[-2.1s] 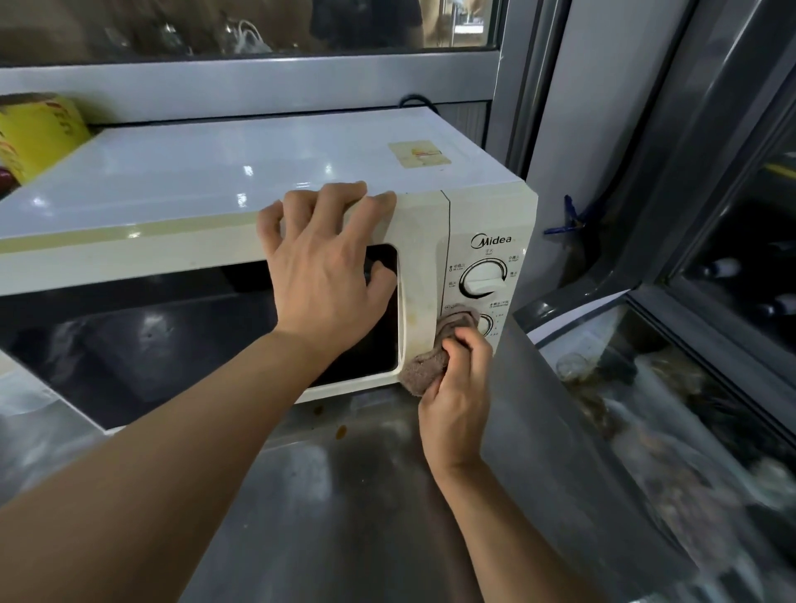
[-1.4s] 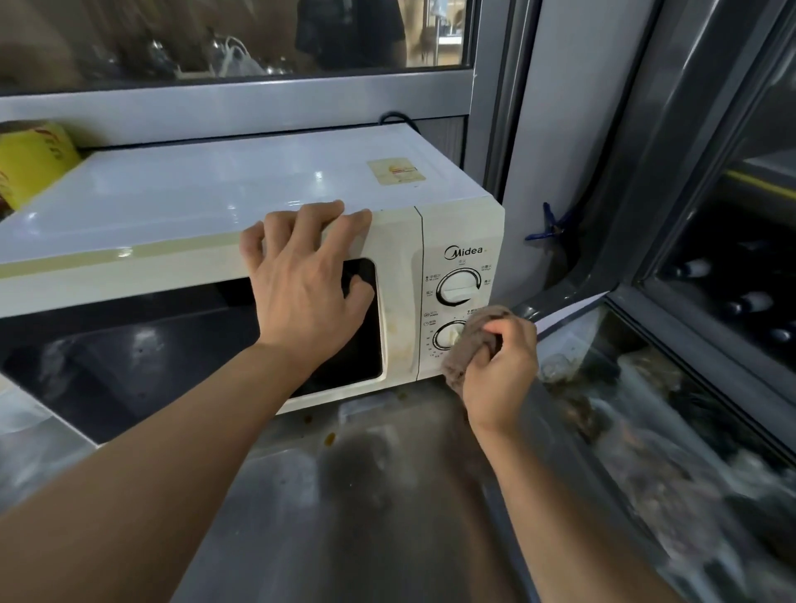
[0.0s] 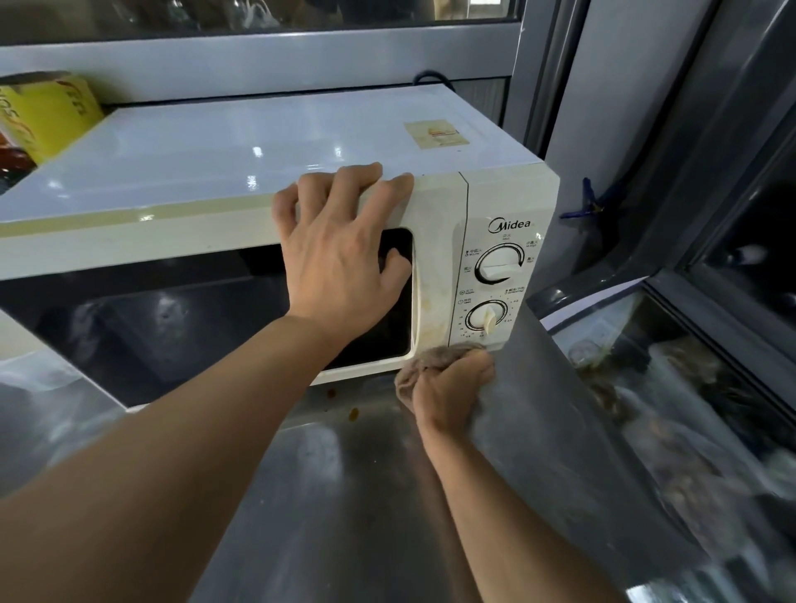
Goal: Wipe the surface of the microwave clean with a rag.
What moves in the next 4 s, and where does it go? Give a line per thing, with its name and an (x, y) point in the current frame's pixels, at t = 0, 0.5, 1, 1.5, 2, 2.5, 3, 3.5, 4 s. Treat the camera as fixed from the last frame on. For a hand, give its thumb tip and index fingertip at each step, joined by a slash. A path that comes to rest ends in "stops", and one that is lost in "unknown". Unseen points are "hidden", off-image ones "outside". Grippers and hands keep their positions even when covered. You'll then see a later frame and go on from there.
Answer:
brown cleaning rag: (429, 370) (409, 375) (435, 379) (398, 376) (380, 381) (315, 396) (344, 383) (322, 395) (184, 421)
left hand: (383, 245)/(393, 182) (380, 245)/(392, 182) (365, 253)/(374, 175) (246, 293)/(265, 207) (237, 300)/(266, 211) (226, 295)/(259, 205) (54, 295)/(72, 204) (71, 304)/(80, 210) outside/(15, 226)
right hand: (447, 362)/(452, 352) (427, 346)/(431, 347) (467, 351)/(477, 345) (418, 364)/(418, 352) (406, 351)/(410, 358) (340, 374)/(344, 373) (368, 359)/(369, 364) (344, 367)/(362, 370) (214, 395)/(223, 398)

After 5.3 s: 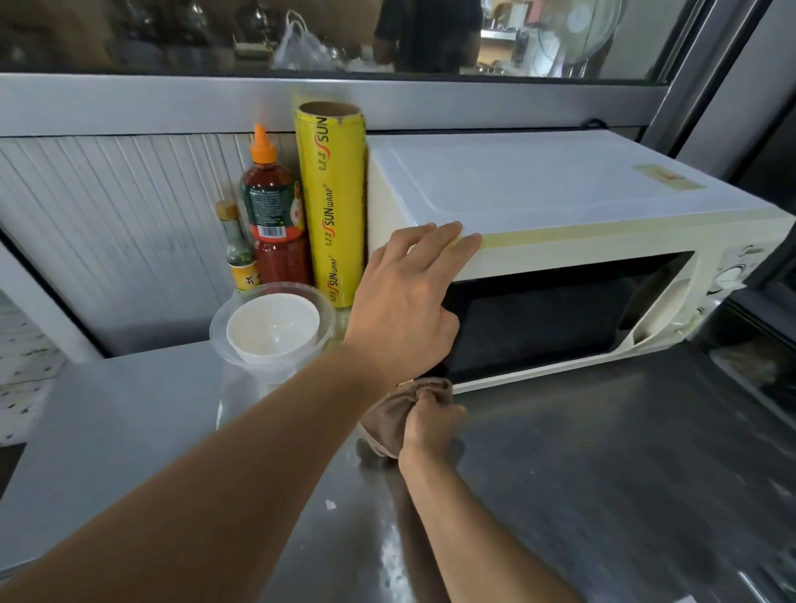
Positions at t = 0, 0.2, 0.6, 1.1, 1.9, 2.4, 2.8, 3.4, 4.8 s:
brown cleaning rag: (398, 415) (397, 420) (465, 406) (408, 423) (477, 323) (455, 317) (453, 372) (493, 352) (643, 282)
left hand: (432, 307)/(467, 237) (433, 311)/(469, 235) (430, 314)/(469, 233) (423, 316)/(466, 235) (384, 327)/(445, 234) (405, 321)/(441, 240) (405, 326)/(436, 242) (433, 313)/(440, 238) (441, 298)/(431, 243)
right hand: (426, 393)/(437, 401) (426, 397)/(435, 401) (493, 374)/(490, 388) (427, 399)/(429, 400) (484, 336)/(479, 303) (443, 329)/(425, 301) (454, 387)/(414, 377) (493, 369)/(454, 353) (611, 322)/(658, 262)

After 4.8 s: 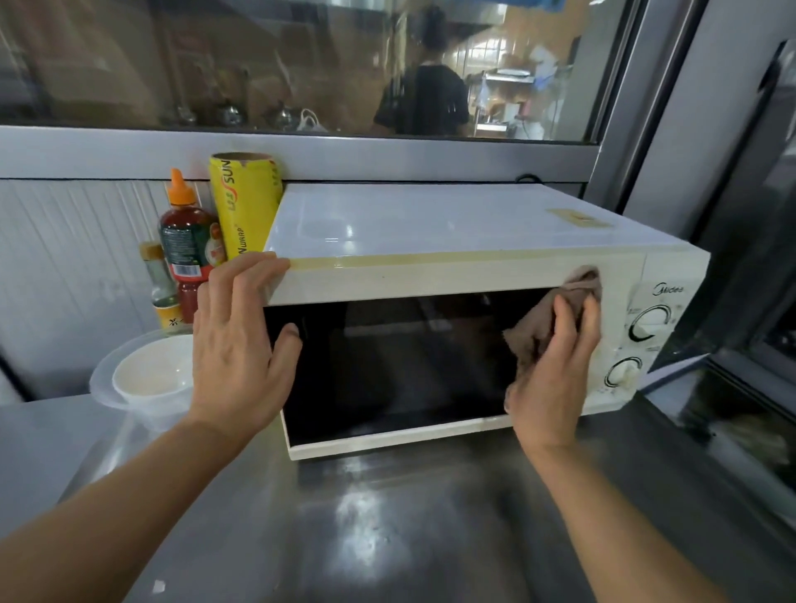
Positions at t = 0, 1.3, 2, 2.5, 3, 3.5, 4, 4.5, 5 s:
brown cleaning rag: (550, 321) (436, 368) (542, 360) (382, 388) (526, 373) (468, 389) (417, 403) (519, 391) (501, 415)
left hand: (286, 324)/(275, 263) (287, 320)/(277, 265) (291, 318)/(275, 265) (281, 311)/(275, 265) (288, 308)/(275, 265) (291, 306)/(275, 262) (285, 312)/(274, 264) stops
right hand: (527, 369)/(557, 297) (421, 392)/(434, 334) (505, 389)/(560, 334) (340, 419)/(384, 359) (479, 379)/(540, 353) (439, 406)/(489, 357) (380, 416)/(438, 377) (486, 412)/(542, 375) (475, 430)/(521, 392)

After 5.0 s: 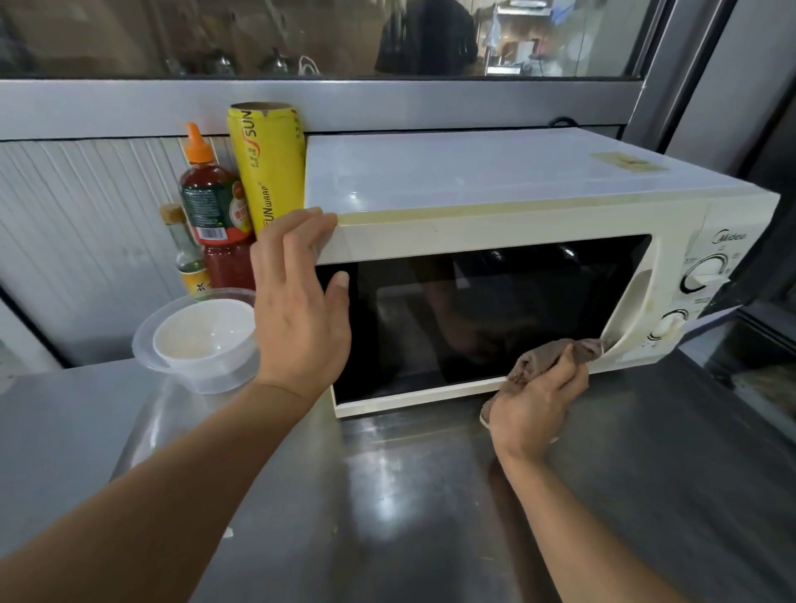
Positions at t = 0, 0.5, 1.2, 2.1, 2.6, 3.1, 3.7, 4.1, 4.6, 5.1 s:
brown cleaning rag: (541, 370) (415, 410) (366, 447) (229, 525) (192, 375) (118, 309) (136, 126) (180, 162) (306, 229) (312, 239)
left hand: (334, 273)/(323, 224) (334, 274)/(325, 224) (295, 310)/(314, 213) outside outside outside (110, 228)/(158, 178) (143, 201)/(189, 159) (241, 165)/(272, 121) (285, 147)/(314, 141)
right hand: (515, 386)/(562, 348) (401, 424)/(404, 381) (371, 433)/(351, 446) (287, 503)/(206, 483) (228, 364)/(188, 324) (148, 305)/(97, 270) (162, 144)/(114, 118) (186, 176)/(168, 161) (296, 247)/(308, 229) (300, 279)/(310, 221)

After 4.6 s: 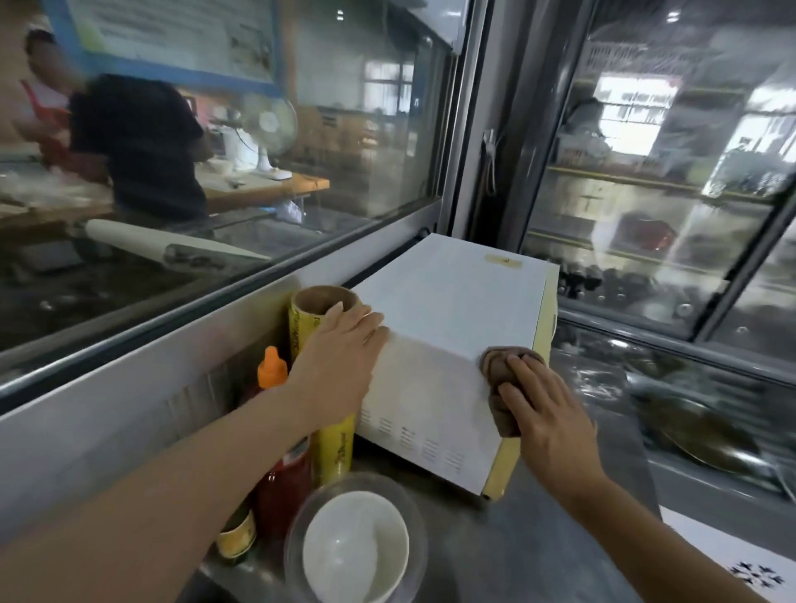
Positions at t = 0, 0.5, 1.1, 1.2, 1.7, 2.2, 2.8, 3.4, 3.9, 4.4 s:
brown cleaning rag: (507, 385) (501, 390) (440, 370) (452, 391) (429, 368) (406, 376) (403, 412) (437, 434) (467, 438) (510, 412)
left hand: (375, 365)/(392, 317) (379, 331)/(386, 315) (374, 339)/(386, 320) (374, 338)/(388, 318) (369, 341)/(382, 322) (352, 361)/(376, 325) (353, 361)/(378, 323) (351, 359)/(375, 323) (368, 353)/(379, 327) (372, 353)/(377, 325)
right hand: (516, 400)/(510, 385) (511, 420)/(486, 379) (425, 392)/(402, 350) (449, 415)/(419, 376) (420, 392)/(394, 352) (400, 399)/(374, 361) (398, 431)/(380, 406) (436, 449)/(410, 425) (468, 456)/(439, 427) (509, 425)/(479, 393)

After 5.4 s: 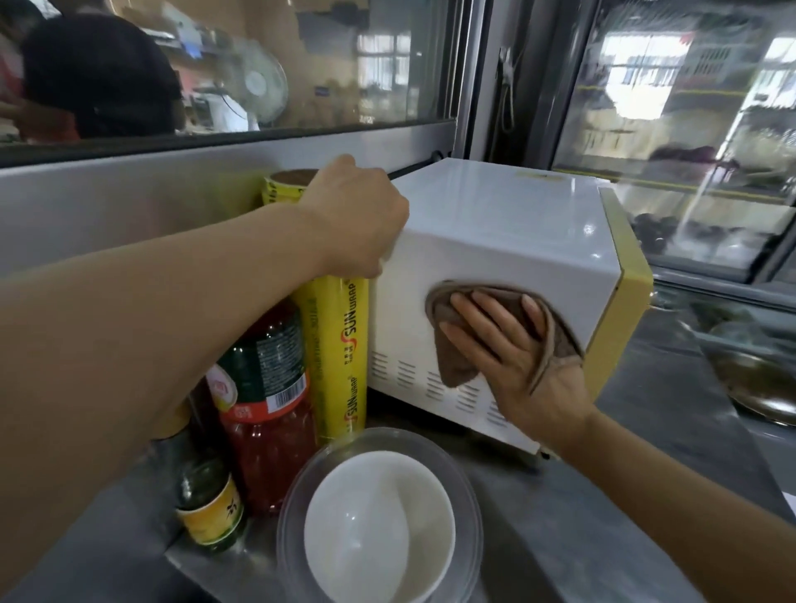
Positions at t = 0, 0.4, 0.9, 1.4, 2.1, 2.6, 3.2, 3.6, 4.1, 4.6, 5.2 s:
brown cleaning rag: (495, 332) (453, 346) (437, 318) (416, 376) (416, 382) (414, 388) (529, 446) (498, 432) (554, 407) (578, 368) (590, 336)
left hand: (380, 250)/(381, 229) (379, 240)/(382, 226) (381, 229)/(386, 228) (379, 232)/(377, 234) (380, 234)/(379, 230) (379, 234)/(380, 230) (384, 244)/(380, 227) (389, 235)/(387, 223) stops
right hand: (499, 354)/(455, 312) (461, 360)/(420, 329) (435, 336)/(401, 303) (411, 387)/(382, 368) (419, 410)/(375, 388) (417, 413)/(390, 403) (534, 448)/(495, 414) (500, 447)/(465, 428) (577, 426)/(516, 386) (579, 390)/(532, 349) (602, 355)/(535, 318)

